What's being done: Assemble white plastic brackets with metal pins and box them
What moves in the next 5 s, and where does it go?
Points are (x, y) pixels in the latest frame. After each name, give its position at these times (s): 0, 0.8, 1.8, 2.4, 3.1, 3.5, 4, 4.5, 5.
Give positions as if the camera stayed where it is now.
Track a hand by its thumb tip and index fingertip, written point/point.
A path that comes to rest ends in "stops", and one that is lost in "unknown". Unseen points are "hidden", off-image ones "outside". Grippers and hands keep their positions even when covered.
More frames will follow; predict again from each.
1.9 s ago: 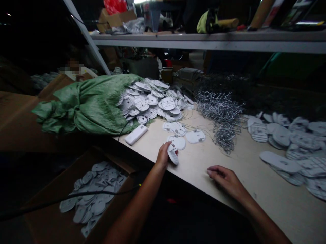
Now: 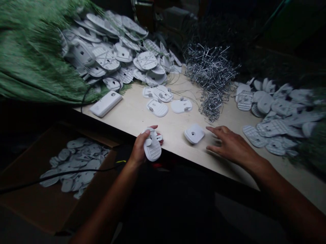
ribbed white plastic bracket half: (152, 145) (147, 146) (156, 155) (153, 157) (150, 161) (151, 160) (134, 153) (124, 148) (138, 148)
smooth white plastic bracket half: (195, 134) (178, 128) (170, 132) stops
left hand: (150, 130)/(156, 127) (143, 133)/(151, 125) (165, 164)/(165, 131) (162, 168)/(164, 135) (159, 171)/(162, 139) (158, 172)/(162, 141) (138, 158)/(143, 127) (113, 132)/(128, 127) (126, 130)/(142, 125)
right hand: (208, 146)/(206, 129) (175, 139)/(179, 117) (162, 149)/(162, 151) (160, 153)/(159, 152) (159, 159)/(157, 156) (162, 156)/(156, 155) (160, 155)/(153, 148) (174, 153)/(159, 149) (171, 140)/(172, 120)

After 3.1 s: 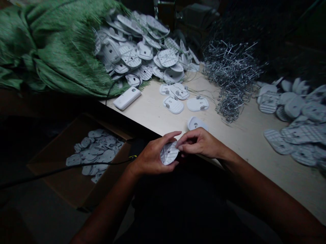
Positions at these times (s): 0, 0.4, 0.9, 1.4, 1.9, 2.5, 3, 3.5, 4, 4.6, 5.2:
ribbed white plastic bracket half: (169, 152) (170, 152) (155, 143) (145, 139) (158, 139) (162, 139) (162, 138) (163, 138) (166, 139) (169, 140) (168, 136)
smooth white plastic bracket half: (197, 124) (197, 124) (197, 124) (197, 124) (192, 127) (180, 138) (186, 135) (189, 135) (182, 137) (184, 141) (180, 136)
left hand: (176, 163)/(181, 134) (175, 164)/(181, 135) (160, 148)/(163, 121) (138, 123)/(149, 119) (149, 122)/(162, 119) (157, 127)/(164, 119) (157, 128)/(165, 117) (158, 127)/(165, 116) (158, 126)/(168, 116) (161, 128)/(173, 124) (160, 124)/(171, 122)
right hand: (178, 152)/(176, 149) (180, 149)/(175, 148) (179, 149)/(172, 141) (191, 149)/(177, 143) (187, 136)/(189, 116) (177, 150)/(179, 121) (180, 150)/(186, 118) (182, 152)/(187, 118) (174, 157)/(184, 120) (175, 158)/(184, 124) (173, 155)/(180, 119)

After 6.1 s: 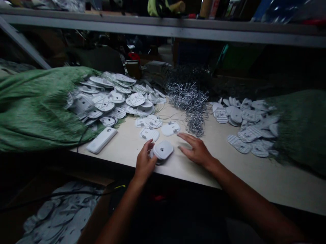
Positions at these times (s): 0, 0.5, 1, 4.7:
ribbed white plastic bracket half: (160, 158) (171, 155) stops
smooth white plastic bracket half: (163, 149) (172, 147) stops
small tangled clump of metal pins: (195, 124) (196, 124) (203, 122) hidden
left hand: (157, 153)/(153, 141) (167, 158)/(163, 141) (148, 146)/(146, 141) (147, 155)/(150, 150)
right hand: (181, 147)/(177, 135) (197, 126)/(198, 127) (207, 122)/(205, 128) unknown

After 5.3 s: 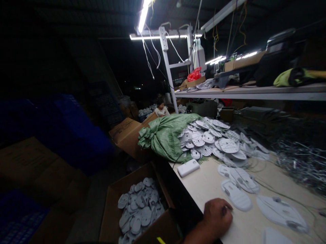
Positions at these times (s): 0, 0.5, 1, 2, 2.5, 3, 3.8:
left hand: (227, 216)/(234, 212) (231, 207)/(234, 207) stops

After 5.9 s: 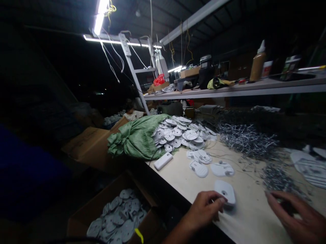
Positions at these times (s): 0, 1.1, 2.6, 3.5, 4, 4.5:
ribbed white plastic bracket half: (225, 203) (225, 203) (225, 203) (225, 203) (225, 203) (232, 217)
smooth white plastic bracket half: (225, 192) (225, 192) (225, 192) (225, 192) (225, 192) (231, 202)
metal spring pin: (266, 192) (218, 220) (227, 214) (226, 213) (231, 213) (241, 229)
left hand: (225, 200)/(228, 203) (215, 223)/(218, 228) (222, 212)/(221, 219) (222, 211)/(220, 202) (225, 209)/(223, 204) (228, 220)/(229, 202)
right hand: (271, 202)/(270, 196) outside/(214, 237) (229, 215)/(233, 215) (231, 212)/(236, 212) (233, 208)/(240, 211) (239, 223)/(244, 223)

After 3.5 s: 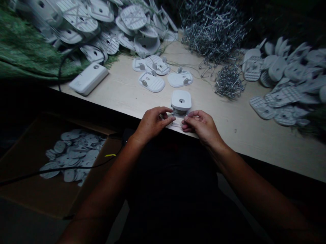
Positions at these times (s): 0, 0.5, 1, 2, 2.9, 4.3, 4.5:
ribbed white plastic bracket half: (180, 110) (180, 110) (184, 121) (186, 118) hidden hidden hidden
smooth white plastic bracket half: (181, 100) (181, 100) (186, 109) (187, 109) (168, 116) hidden hidden
metal spring pin: (179, 120) (183, 118) (190, 127) hidden hidden hidden hidden
left hand: (175, 119)/(174, 113) (178, 117)/(176, 114) (180, 124)/(184, 109) (177, 118)/(182, 111) (175, 130)/(172, 120) (96, 130)/(117, 114) (114, 132)/(135, 123)
right hand: (183, 118)/(188, 116) (186, 114)/(191, 114) (190, 123)/(194, 122) (195, 117)/(191, 108) (186, 119)/(187, 103) (186, 107)/(186, 105) (181, 107)/(184, 101)

